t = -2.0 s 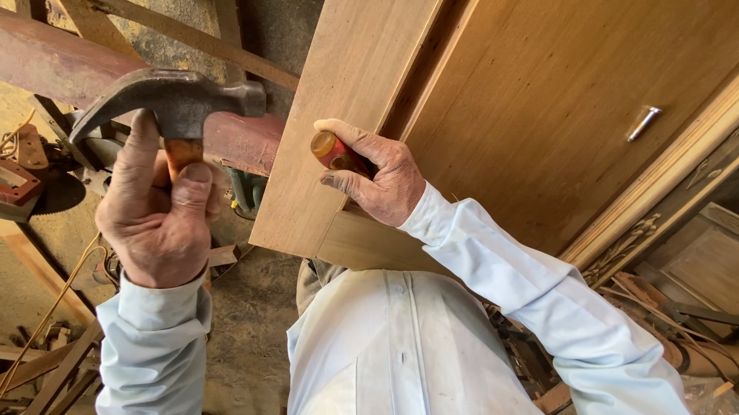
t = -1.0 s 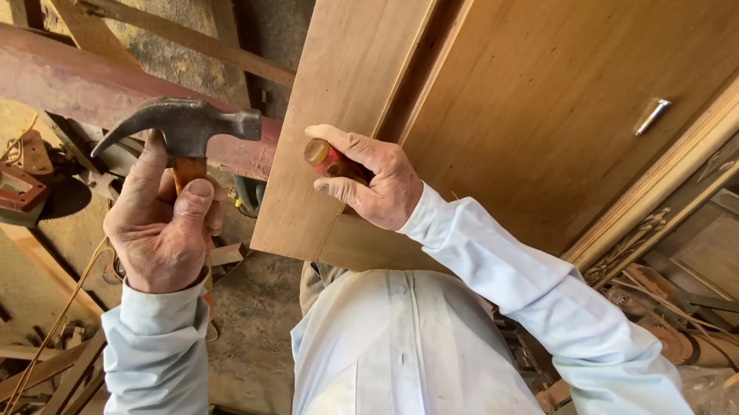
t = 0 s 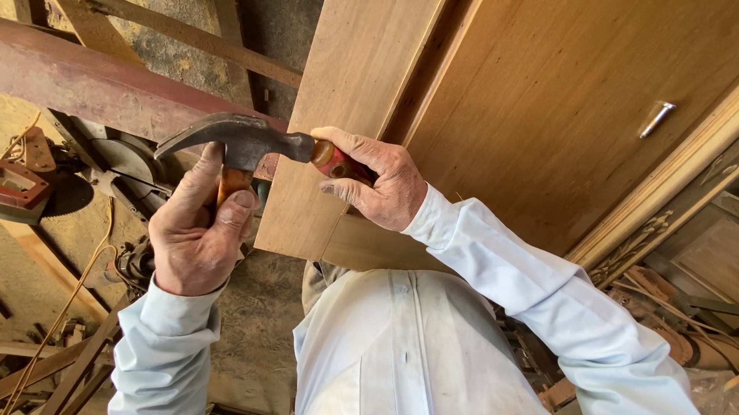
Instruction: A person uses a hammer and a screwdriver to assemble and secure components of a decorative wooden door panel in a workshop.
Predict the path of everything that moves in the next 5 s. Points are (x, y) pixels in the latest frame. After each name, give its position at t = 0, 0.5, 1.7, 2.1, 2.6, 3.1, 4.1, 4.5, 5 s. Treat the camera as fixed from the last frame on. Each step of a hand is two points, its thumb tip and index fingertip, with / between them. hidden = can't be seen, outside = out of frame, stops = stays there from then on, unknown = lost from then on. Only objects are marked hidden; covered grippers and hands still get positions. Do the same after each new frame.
claw hammer with orange handle: (238, 165) (237, 164) (503, 156) outside (486, 177) (349, 180) (427, 209) (489, 224) (519, 231)
red and yellow screwdriver: (338, 164) (339, 162) (526, 247) (531, 248) (563, 162) (534, 141) stops
short silver bolt: (656, 119) (656, 119) (656, 119) (656, 119) (656, 119) (638, 119) hidden hidden (447, 228)
left hand: (247, 202)/(215, 150) (245, 201)/(212, 149) (467, 191)/(526, 132) (719, 273)/outside (459, 211)/(502, 149) (342, 212)/(339, 156) (407, 229)/(436, 191) (462, 231)/(504, 217) (487, 225)/(535, 238)
right hand: (321, 185)/(317, 137) (321, 184)/(313, 137) (543, 245)/(558, 241) (543, 241)/(554, 239) (571, 117)/(610, 112) (634, 114)/(644, 128) (447, 232)/(453, 227) (442, 228)/(447, 227) (432, 218)/(443, 231)

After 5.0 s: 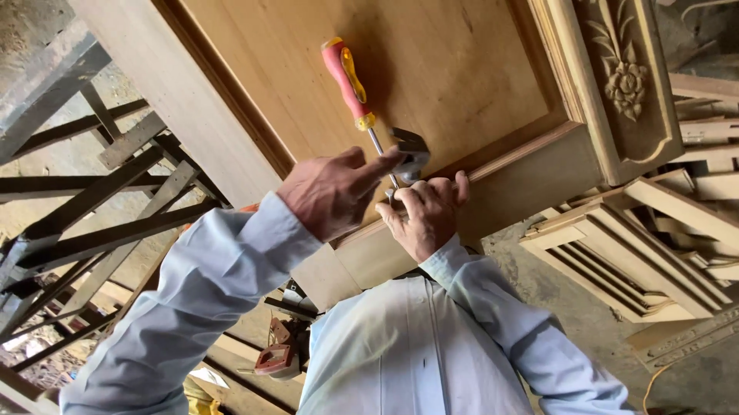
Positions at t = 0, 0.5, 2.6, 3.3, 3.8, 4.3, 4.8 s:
claw hammer with orange handle: (393, 161) (304, 204) hidden hidden hidden hidden hidden
short silver bolt: (394, 197) (398, 104) hidden hidden hidden hidden hidden
left hand: (368, 181)/(406, 154) (310, 225)/(302, 188) unknown
right hand: (386, 200)/(399, 201) (397, 109)/(409, 111) outside outside outside outside unknown

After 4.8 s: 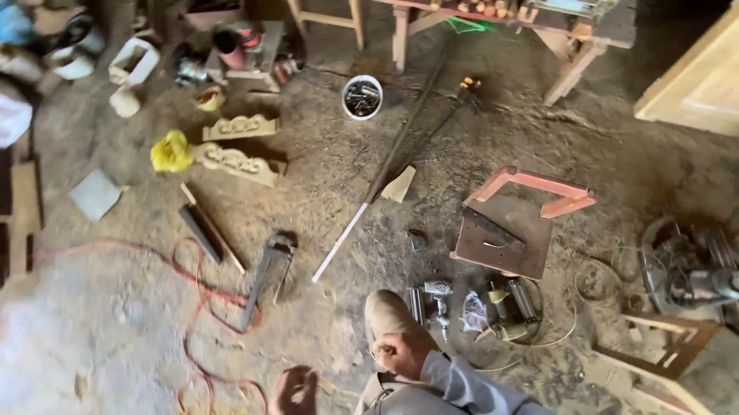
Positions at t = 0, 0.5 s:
left hand: (315, 372)/(315, 373) (294, 189)/(297, 192)
right hand: (379, 359)/(376, 356) (376, 195)/(372, 196)

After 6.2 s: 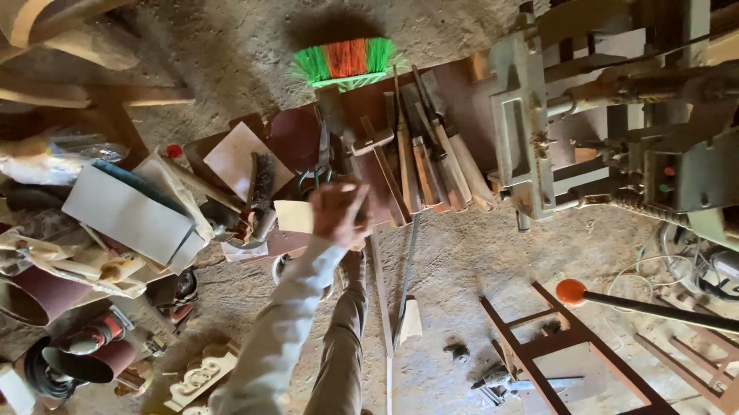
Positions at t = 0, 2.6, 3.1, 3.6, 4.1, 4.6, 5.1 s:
green-handled scissors: (320, 161) (342, 166) (360, 199) stops
left hand: (370, 208)/(369, 180) (357, 192)/(333, 174) (409, 298)/(411, 274) outside outside outside outside

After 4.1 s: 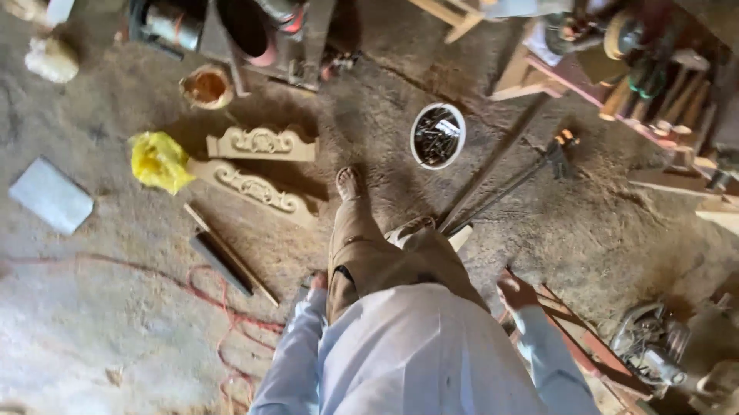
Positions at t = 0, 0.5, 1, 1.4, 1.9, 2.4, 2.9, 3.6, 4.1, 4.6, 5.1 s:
short wooden-handled chisel: hidden hidden hidden hidden hidden (422, 164) (398, 247) outside outside outside outside
left hand: (332, 268)/(324, 265) (289, 244)/(286, 247) (282, 280)/(285, 275) (219, 307)/(220, 301) (289, 265)/(272, 249) unknown
right hand: (493, 281)/(500, 278) (444, 233)/(447, 227) (489, 204)/(490, 207) (328, 207)/(326, 209) (413, 203)/(416, 204) (416, 172)/(411, 178) (391, 275)/(379, 284) outside outside outside outside

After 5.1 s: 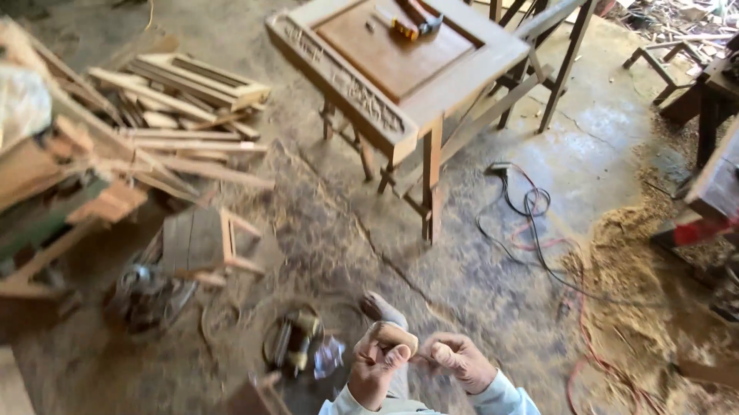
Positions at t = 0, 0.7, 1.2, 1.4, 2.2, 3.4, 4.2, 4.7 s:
claw hammer with orange handle: (418, 14) (418, 14) (418, 14) (418, 14) (428, 26) outside outside outside
short wooden-handled chisel: (400, 342) (397, 60) outside outside (340, 55) outside outside outside
left hand: (405, 349)/(408, 352) (322, 122)/(321, 115) (253, 51)/(254, 52) (238, 20)/(240, 20) (416, 29)/(431, 25) outside outside outside
right hand: (436, 351)/(426, 352) (400, 47)/(395, 52) outside outside (342, 54)/(347, 61) outside outside outside

